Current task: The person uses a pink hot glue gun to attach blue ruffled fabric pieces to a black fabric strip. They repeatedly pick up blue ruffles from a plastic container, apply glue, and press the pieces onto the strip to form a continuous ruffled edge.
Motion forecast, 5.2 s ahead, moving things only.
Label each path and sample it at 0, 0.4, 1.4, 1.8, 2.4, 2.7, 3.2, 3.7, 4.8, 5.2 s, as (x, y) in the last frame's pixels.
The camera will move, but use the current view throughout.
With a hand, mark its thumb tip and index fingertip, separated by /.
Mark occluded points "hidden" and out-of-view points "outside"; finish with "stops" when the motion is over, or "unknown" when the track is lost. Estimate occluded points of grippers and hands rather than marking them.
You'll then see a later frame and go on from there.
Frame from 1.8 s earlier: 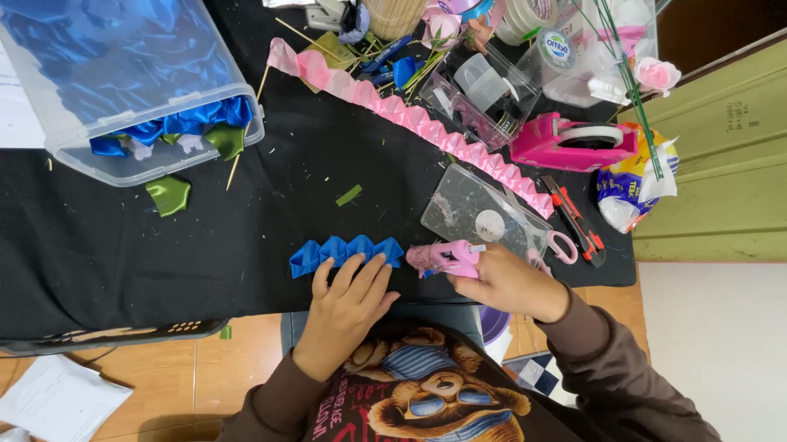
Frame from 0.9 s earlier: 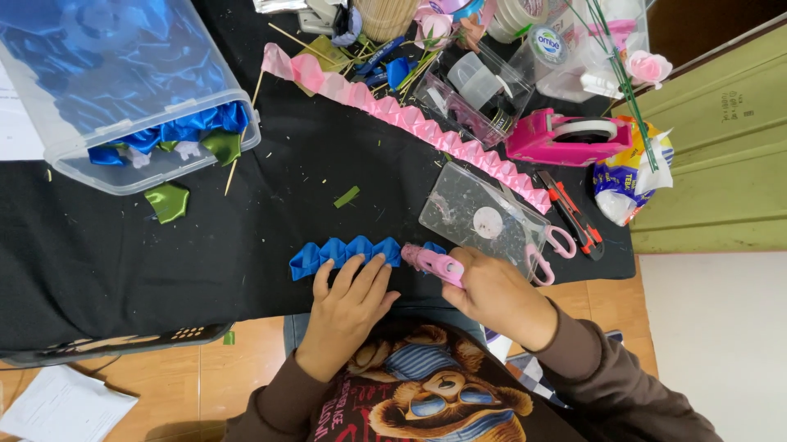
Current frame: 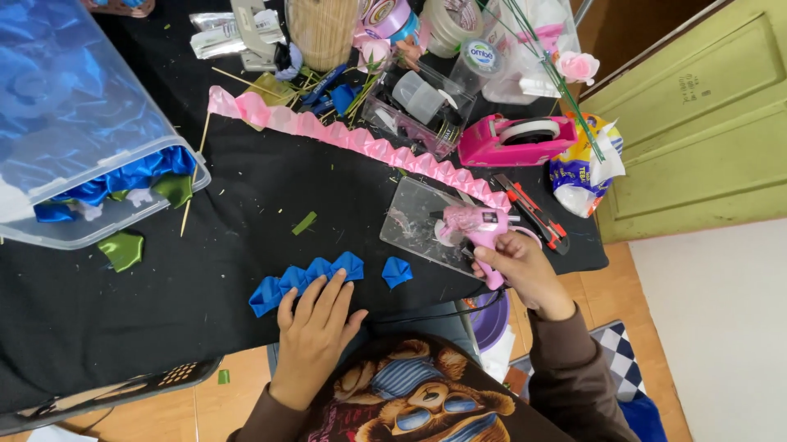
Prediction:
pink hot glue gun: (476, 227) (472, 224) (469, 208) stops
folded blue ribbon petal: (396, 271) (396, 271) (396, 271) (396, 271) (400, 275) (378, 269) (370, 266) (371, 263) stops
left hand: (365, 309)/(350, 286) (367, 306)/(353, 285) (365, 311)/(350, 283) (363, 311)/(352, 293) (370, 314)/(368, 307) (359, 303)/(352, 283) (357, 302)/(358, 282) (358, 305)/(362, 275) (359, 304)/(365, 275) (365, 297)/(361, 268)
right hand: (477, 250)/(474, 248) (472, 237)/(497, 266) (465, 242)/(464, 240) (413, 268)/(409, 252) (404, 274)/(401, 258) (379, 268)/(381, 254) (372, 267)/(371, 249) (370, 266)/(368, 249) (404, 283)/(381, 275) (411, 282)/(391, 270)

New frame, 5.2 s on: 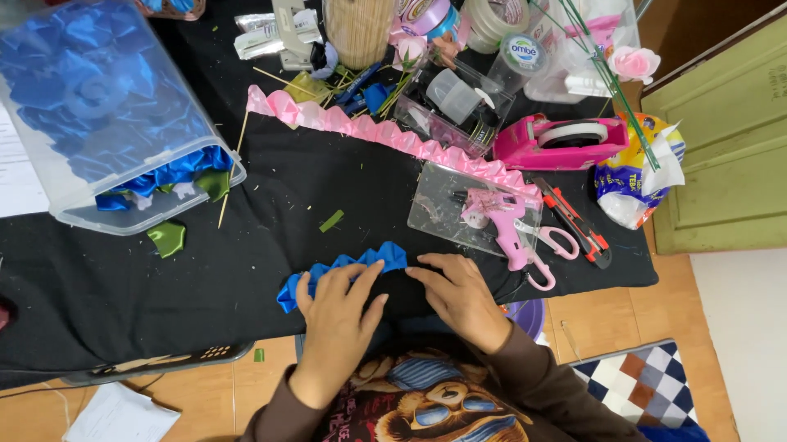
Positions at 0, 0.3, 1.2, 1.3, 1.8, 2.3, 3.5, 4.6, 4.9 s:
left hand: (381, 295)/(379, 266) (387, 297)/(386, 273) (378, 298)/(379, 279) (376, 298)/(379, 279) (376, 299)/(384, 283) (372, 304)/(385, 284) (375, 303)/(384, 284) (387, 300)/(390, 277) (369, 293)/(369, 286)
right hand: (430, 283)/(410, 270) (427, 279)/(401, 263) (417, 283)/(399, 253) (414, 285)/(399, 253) (400, 268)/(384, 244) (388, 264)/(370, 236) (397, 281)/(390, 262) (401, 286)/(391, 267) (408, 283)/(401, 264)

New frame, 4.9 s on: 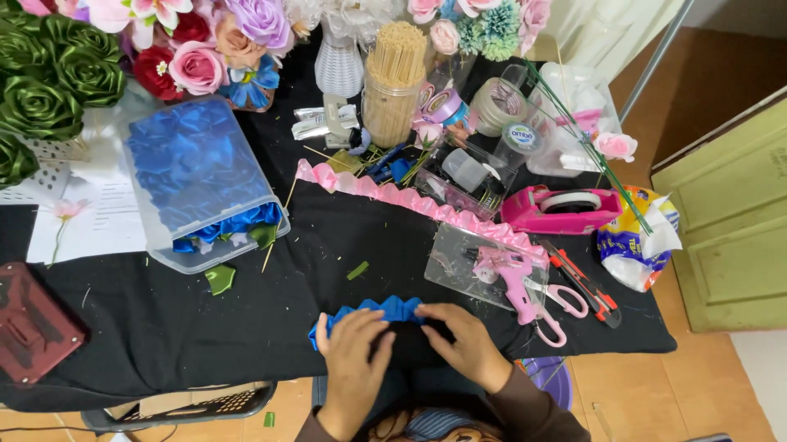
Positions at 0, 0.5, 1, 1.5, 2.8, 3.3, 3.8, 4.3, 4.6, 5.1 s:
folded blue ribbon petal: hidden hidden hidden hidden hidden hidden hidden hidden (244, 236) (390, 302)
left hand: (390, 334)/(390, 328) (372, 336)/(374, 346) (405, 330)/(411, 324) (399, 324)/(405, 324) (427, 330)/(441, 301) (389, 353)/(382, 356) (262, 230)/(250, 218) (248, 213)/(250, 199) (244, 246)/(241, 233) (386, 331)/(390, 317)
right hand: (425, 329)/(419, 310) (431, 321)/(427, 303) (443, 333)/(435, 322) (444, 321)/(436, 312) (452, 303)/(441, 295) (468, 288)/(468, 285) (457, 286)/(448, 289) (453, 297)/(444, 299) (449, 301)/(439, 299) (427, 307)/(409, 284)

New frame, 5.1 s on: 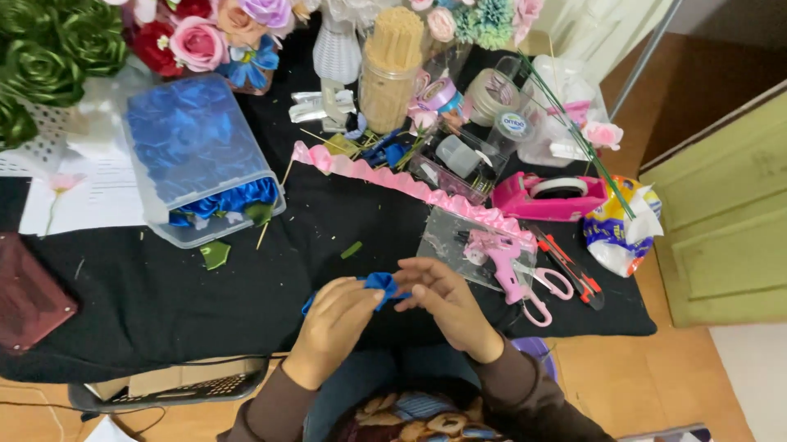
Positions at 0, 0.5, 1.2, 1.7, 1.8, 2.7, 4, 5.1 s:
pink hot glue gun: (498, 252) (498, 252) (498, 252) (498, 252) (498, 252) (496, 249) (458, 302) (440, 301)
blue ruffled ribbon strip: (353, 287) (353, 287) (353, 287) (353, 287) (353, 287) (353, 287) (339, 296) (338, 298)
folded blue ribbon petal: (380, 285) (444, 300) (447, 308) stops
left hand: (375, 311)/(379, 295) (366, 321)/(368, 316) (300, 318)/(282, 299) (302, 324)/(289, 297) (298, 324)/(282, 296) (371, 340)/(340, 321) (391, 320)/(389, 313) (390, 326)/(389, 310)
right hand: (415, 286)/(398, 265) (452, 295)/(452, 277) (521, 297)/(541, 288) (502, 285)/(536, 269) (513, 284)/(543, 266) (507, 280)/(522, 267) (459, 325)/(451, 326) (446, 319)/(467, 323)

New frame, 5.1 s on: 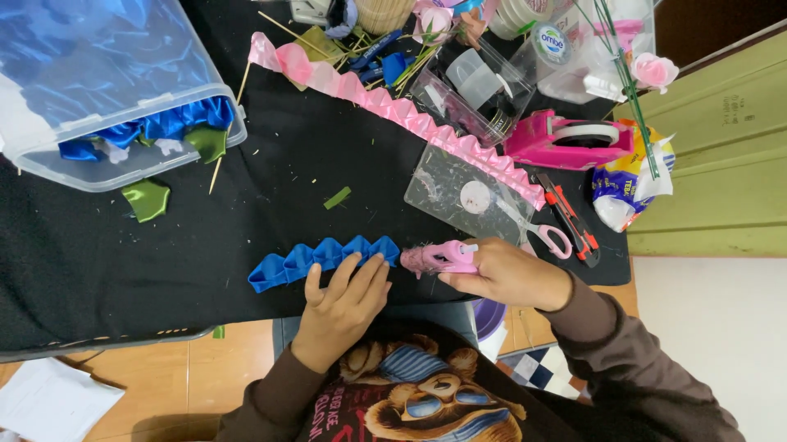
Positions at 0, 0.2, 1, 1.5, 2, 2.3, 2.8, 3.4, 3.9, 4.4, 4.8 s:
pink hot glue gun: (444, 258) (443, 257) (444, 252) (441, 250) (443, 246) (510, 204) (504, 206) (513, 211) stops
folded blue ribbon petal: (450, 264) (450, 264) (450, 264) (450, 264) (450, 264) (450, 264) (450, 264) (450, 264) (447, 270) (416, 255) (410, 252)
left hand: (386, 283)/(386, 266) (385, 283)/(387, 265) (385, 283)/(386, 265) (387, 284)/(386, 265) (387, 283)/(387, 265) (386, 280)/(390, 267) (376, 288)/(379, 280) (369, 291)/(379, 293) (369, 302)/(387, 305) (390, 291)/(391, 286) (392, 290)/(390, 274)
right hand: (449, 277)/(470, 281) (445, 276)/(464, 277) (445, 269)/(462, 270) (438, 266)/(454, 265) (442, 264)/(449, 250) (508, 229)/(511, 213) (503, 231)/(514, 217) (523, 238)/(532, 230) (450, 272)/(447, 261) (421, 261)/(422, 229) (414, 257)/(412, 229)

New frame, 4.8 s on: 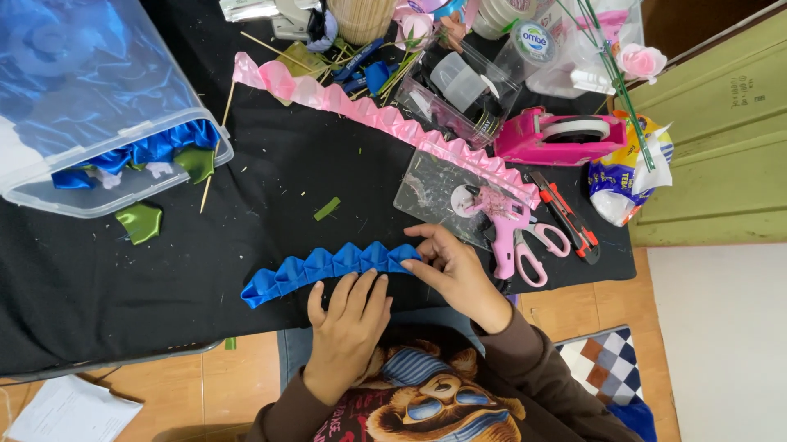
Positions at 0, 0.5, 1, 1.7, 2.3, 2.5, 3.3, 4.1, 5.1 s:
left hand: (387, 297)/(384, 281) (386, 293)/(391, 274) (387, 294)/(389, 271) (388, 295)/(384, 280) (388, 298)/(383, 281) (388, 299)/(383, 281) (380, 293)/(380, 288) (377, 294)/(378, 288) (371, 309)/(376, 302)
right hand: (407, 262)/(405, 234) (405, 261)/(405, 234) (402, 262)/(403, 234) (409, 261)/(395, 253) (399, 269)/(392, 257) (400, 272)/(395, 265) (415, 272)/(394, 269) (421, 263)/(395, 255) (438, 274)/(420, 262)

